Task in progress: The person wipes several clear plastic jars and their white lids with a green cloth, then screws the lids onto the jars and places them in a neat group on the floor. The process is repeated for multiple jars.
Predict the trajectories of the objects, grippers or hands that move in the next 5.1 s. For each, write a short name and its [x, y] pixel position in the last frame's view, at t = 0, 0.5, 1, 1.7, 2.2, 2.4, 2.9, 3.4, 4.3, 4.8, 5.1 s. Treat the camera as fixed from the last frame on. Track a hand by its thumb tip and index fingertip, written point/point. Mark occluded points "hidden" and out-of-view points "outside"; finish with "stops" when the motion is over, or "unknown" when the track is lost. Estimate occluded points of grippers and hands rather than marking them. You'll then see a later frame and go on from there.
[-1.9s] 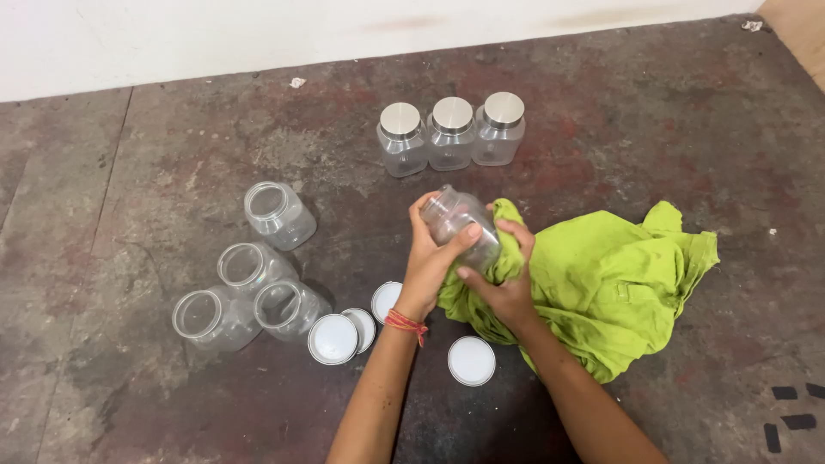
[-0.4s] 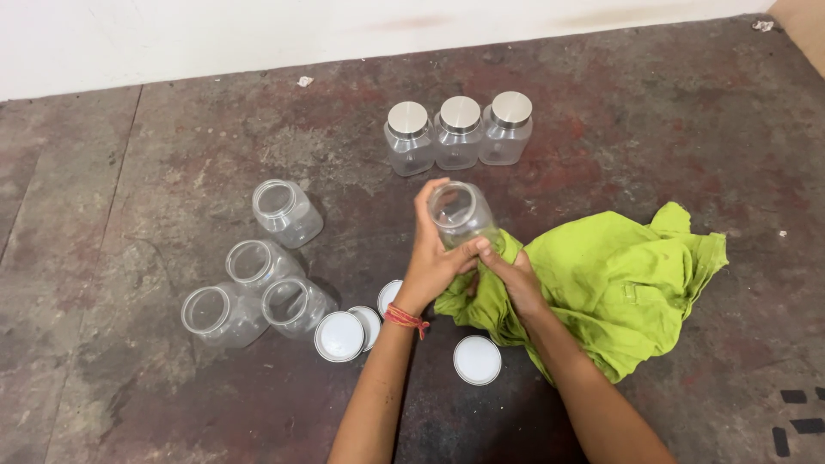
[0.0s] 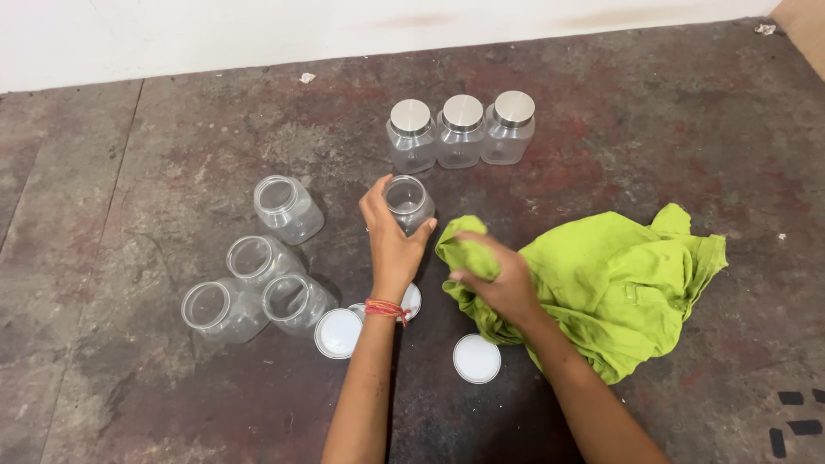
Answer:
clear plastic jar: [410, 208] [417, 213] [421, 184] stops
silver lid with white inside: [409, 302] [409, 302] [409, 302] [420, 279] [465, 238] [487, 232] [479, 221] [488, 227] [471, 260] [470, 253] [464, 232]
left hand: [434, 222]/[388, 176] [423, 236]/[425, 226] [414, 262]/[409, 245] [408, 256]/[400, 249] [458, 225]/[450, 206] [463, 216]/[490, 204] [480, 224]/[491, 199] [485, 228]/[496, 208] [454, 222]/[483, 236] [453, 223]/[485, 236] [441, 216]/[472, 225]
right hand: [453, 274]/[461, 238] [488, 254]/[489, 219] [479, 247]/[487, 221] [479, 247]/[488, 220] [479, 265]/[471, 229] [485, 278]/[472, 252] [486, 253]/[486, 238] [499, 257]/[492, 233] [489, 261]/[483, 237] [489, 260]/[483, 235] [479, 274]/[464, 248]

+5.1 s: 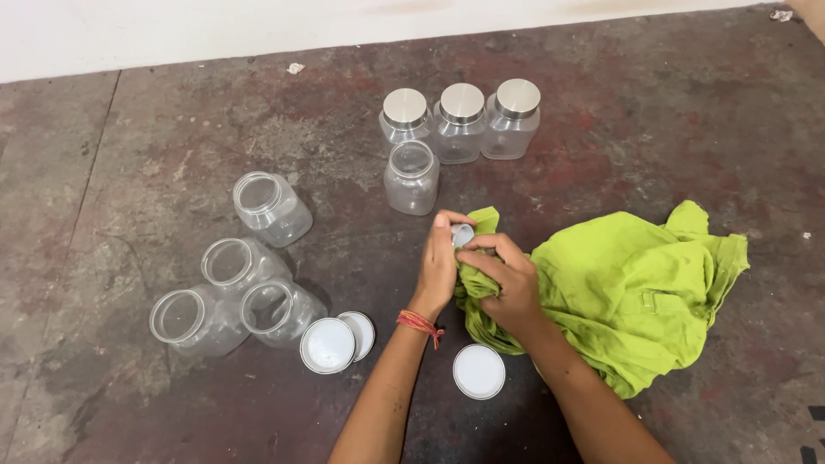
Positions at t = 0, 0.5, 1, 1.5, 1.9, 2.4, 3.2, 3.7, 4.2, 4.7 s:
clear plastic jar: [411, 179] [411, 179] [411, 179] [411, 179] [411, 179] [411, 179] [458, 224] [450, 221] [443, 224] [451, 228]
silver lid with white inside: [462, 237] [469, 239] [465, 228] [475, 236] [484, 239] [502, 228] [489, 232] [480, 228] [472, 233] [480, 235]
left hand: [437, 217]/[470, 226] [457, 224]/[471, 229] [450, 218]/[463, 230] [458, 224]/[466, 237] [468, 229]/[479, 228] [455, 207]/[365, 179] [441, 250]/[467, 198] [433, 250]/[456, 196] [425, 242]/[456, 199] [429, 242]/[461, 201]
right hand: [478, 280]/[462, 252] [479, 269]/[471, 256] [496, 244]/[489, 214] [483, 237]/[487, 213] [472, 257]/[487, 208] [480, 241]/[504, 203] [463, 257]/[496, 210] [465, 262]/[492, 206] [457, 264]/[483, 209] [469, 249]/[481, 216]

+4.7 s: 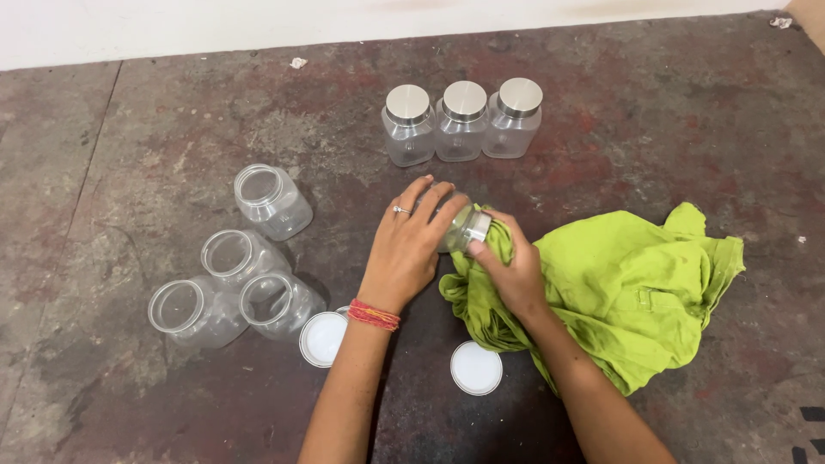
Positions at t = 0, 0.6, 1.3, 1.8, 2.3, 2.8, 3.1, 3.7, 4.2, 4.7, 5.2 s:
clear plastic jar: [450, 222] [448, 220] [452, 223] [445, 231] [459, 221] [472, 229] [482, 231] [486, 217] [451, 207] [482, 222] [471, 216]
silver lid with white inside: [478, 231] [478, 228] [480, 228] [474, 233] [480, 214] [478, 193] [481, 188] [491, 190] [439, 174] [472, 183] [455, 189]
left hand: [428, 236]/[461, 196] [431, 231]/[460, 193] [433, 242]/[464, 195] [436, 258]/[458, 199] [449, 256]/[450, 188] [486, 243]/[456, 201] [490, 242]/[465, 190] [498, 249]/[460, 181] [470, 220]/[420, 173] [483, 241]/[464, 185] [484, 232]/[458, 189]
right hand: [467, 245]/[480, 212] [462, 252]/[485, 212] [460, 258]/[493, 201] [457, 259]/[481, 211] [483, 236]/[500, 194] [476, 258]/[493, 207] [530, 226]/[505, 201] [529, 226]/[480, 227] [493, 236]/[507, 222] [528, 230]/[483, 229] [469, 261]/[506, 200]

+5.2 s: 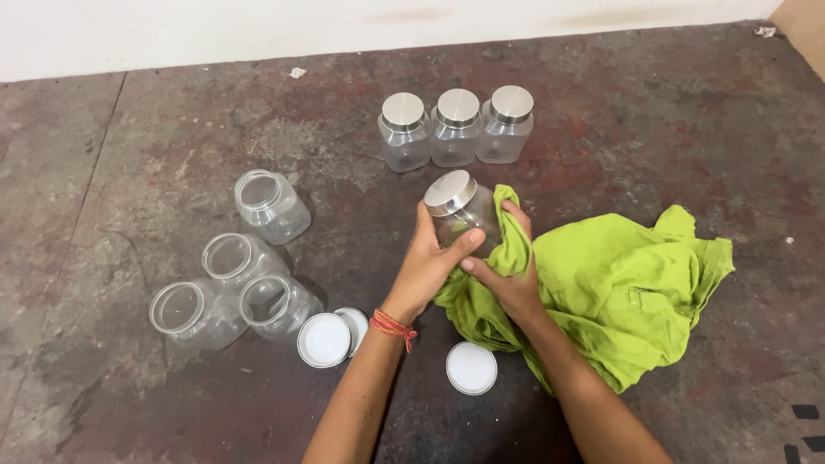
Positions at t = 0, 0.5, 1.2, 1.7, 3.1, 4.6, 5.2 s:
clear plastic jar: [465, 218] [465, 215] [481, 225] [474, 154] [515, 65] [495, 67] [495, 67]
silver lid with white inside: [450, 192] [444, 191] [477, 203] [464, 131] [520, 33] [501, 33] [501, 33]
green cloth: [596, 293] [596, 293] [599, 292] [610, 293] [613, 293] [594, 291] [594, 288]
clear plastic jar: [244, 264] [244, 264] [244, 264] [244, 264] [244, 264] hidden [381, 223]
left hand: [478, 233]/[453, 192] [472, 224]/[448, 189] [503, 254]/[457, 187] [498, 169]/[433, 122] [538, 94]/[461, 46] [260, 252]/[244, 227] [401, 217]/[376, 206]
right hand: [464, 262]/[500, 202] [464, 261]/[503, 214] [526, 217]/[478, 231] [500, 224]/[482, 223] [495, 233]/[480, 232] [481, 229]/[467, 230] [483, 226]/[478, 220]

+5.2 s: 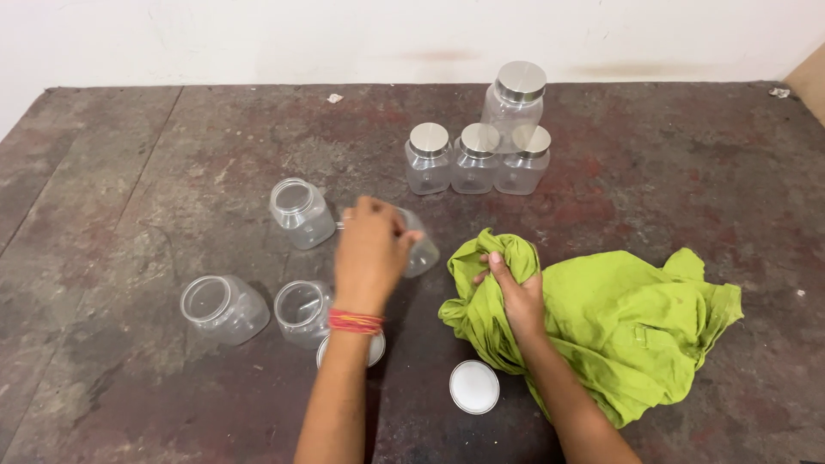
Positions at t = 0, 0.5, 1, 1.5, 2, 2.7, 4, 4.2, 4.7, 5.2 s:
clear plastic jar: [397, 241] [487, 250] [489, 252] [488, 261] [486, 259] [490, 250] [471, 254] [474, 260] [475, 258] [476, 249]
left hand: [417, 237]/[394, 225] [502, 246]/[499, 244] [513, 242]/[500, 241] [502, 238]/[497, 244] [480, 229]/[486, 224] [465, 239]/[490, 235] [456, 238]/[470, 225] [440, 234]/[471, 225] [444, 233]/[472, 226] [453, 240]/[462, 222]
right hand: [493, 254]/[488, 249] [472, 280]/[488, 242] [477, 293]/[489, 266] [487, 284]/[492, 255] [496, 274]/[496, 249] [520, 258]/[512, 243] [474, 283]/[496, 244] [499, 273]/[490, 265] [493, 272]/[490, 269] [513, 264]/[508, 256]

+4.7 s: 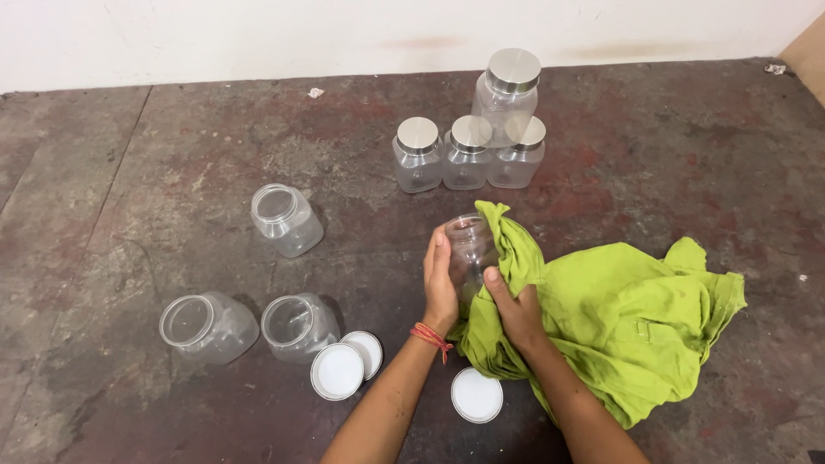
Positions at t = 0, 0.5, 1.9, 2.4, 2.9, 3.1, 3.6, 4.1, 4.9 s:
clear plastic jar: [469, 256] [471, 247] [500, 254] [487, 248] [479, 244] [473, 247] [473, 248] [471, 256] [482, 254]
left hand: [436, 233]/[465, 222] [446, 239]/[454, 219] [507, 271]/[476, 221] [476, 251]/[458, 213] [452, 241]/[451, 205] [442, 227]/[447, 205] [436, 224]/[447, 205] [431, 223]/[451, 217] [445, 233]/[458, 219]
right hand: [488, 269]/[485, 265] [509, 259]/[504, 251] [546, 246]/[555, 237] [529, 245]/[535, 219] [514, 251]/[528, 217] [488, 274]/[515, 219] [472, 279]/[504, 220] [470, 282]/[499, 221] [497, 259]/[521, 222]

